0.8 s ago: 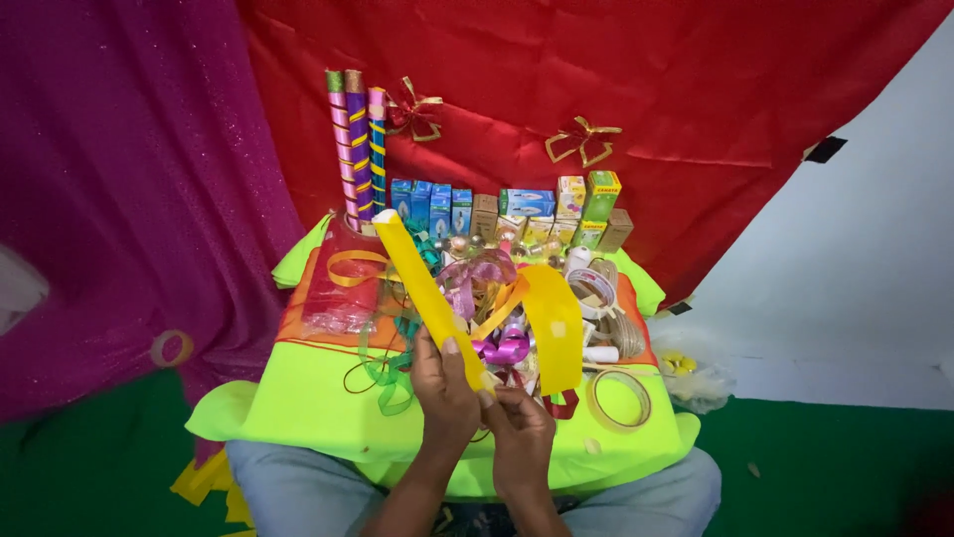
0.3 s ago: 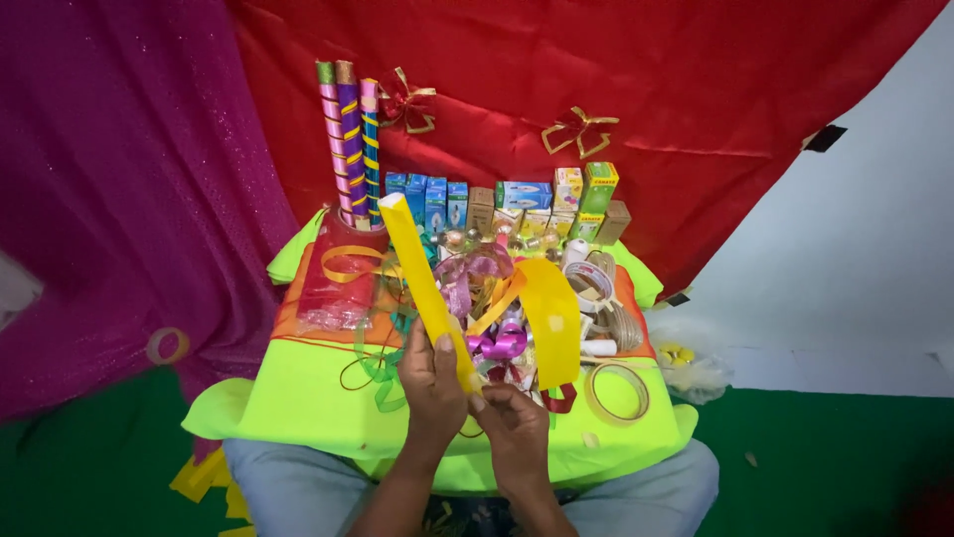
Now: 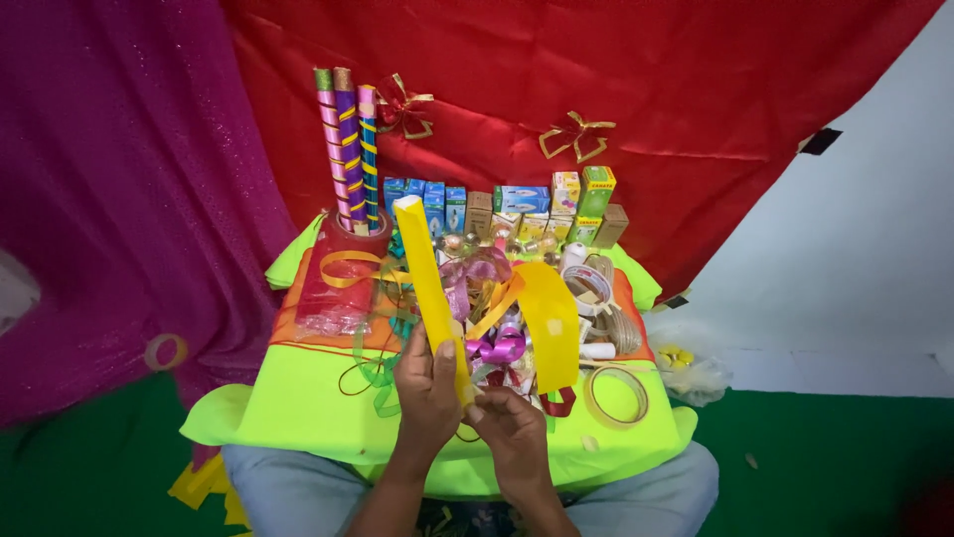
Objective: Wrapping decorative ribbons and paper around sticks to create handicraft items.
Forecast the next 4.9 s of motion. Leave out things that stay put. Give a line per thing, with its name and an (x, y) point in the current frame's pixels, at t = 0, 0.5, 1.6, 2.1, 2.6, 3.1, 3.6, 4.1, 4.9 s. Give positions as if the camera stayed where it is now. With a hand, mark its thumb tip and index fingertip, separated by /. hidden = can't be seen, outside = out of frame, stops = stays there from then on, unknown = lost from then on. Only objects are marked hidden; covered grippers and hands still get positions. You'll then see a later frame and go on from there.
yellow paper-wrapped stick: (437, 301) (499, 334) (505, 348) (502, 348) (499, 362) (478, 342) (489, 350) (495, 357) (484, 353)
left hand: (450, 343)/(457, 330) (493, 377)/(483, 334) (498, 397)/(500, 362) (496, 401)/(504, 376) (489, 406)/(499, 396) (480, 388)/(481, 378) (483, 395)/(483, 382) (487, 400)/(502, 390) (481, 397)/(491, 397)
right hand: (470, 408)/(472, 399) (520, 348)/(526, 330) (535, 315)/(538, 305) (543, 296)/(541, 297) (538, 298)/(541, 304) (496, 367)/(494, 355) (484, 379)/(496, 386) (489, 386)/(504, 387) (483, 386)/(487, 394)

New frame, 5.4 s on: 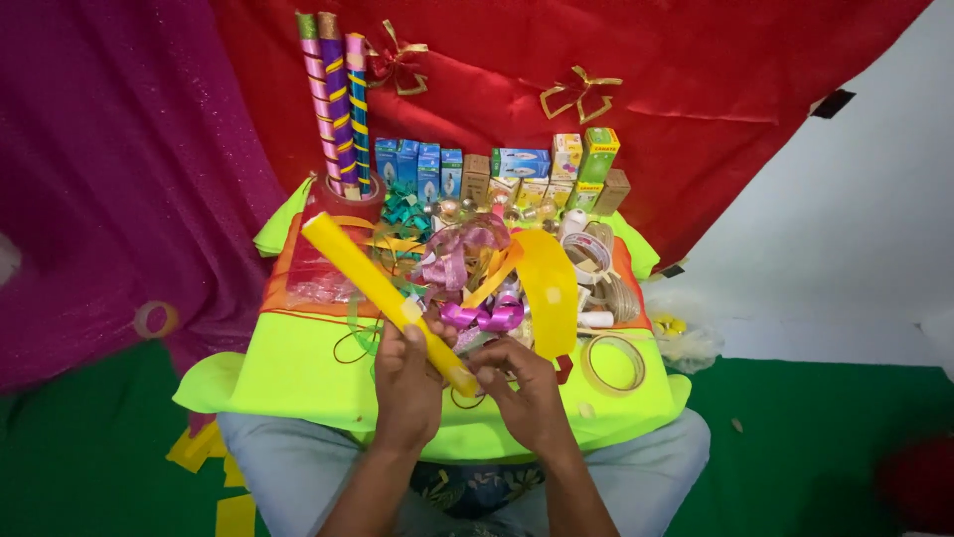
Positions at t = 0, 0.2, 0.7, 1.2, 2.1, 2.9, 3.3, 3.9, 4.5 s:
yellow paper-wrapped stick: (392, 304) (380, 305) (358, 313) (356, 311) (379, 293) (422, 266) (435, 272) (442, 271) (458, 265)
left hand: (412, 324)/(426, 316) (408, 329)/(413, 314) (377, 326)/(385, 312) (372, 326)/(387, 316) (411, 339)/(421, 312) (456, 359)/(458, 336) (459, 365)/(461, 336) (453, 367)/(474, 335) (455, 364)/(471, 343)
right hand: (475, 369)/(469, 365) (452, 382)/(460, 369) (453, 384)/(462, 369) (447, 384)/(459, 370) (453, 376)/(461, 378) (463, 371)/(471, 364) (469, 362)/(468, 365) (466, 365)/(482, 364) (462, 367)/(472, 363)

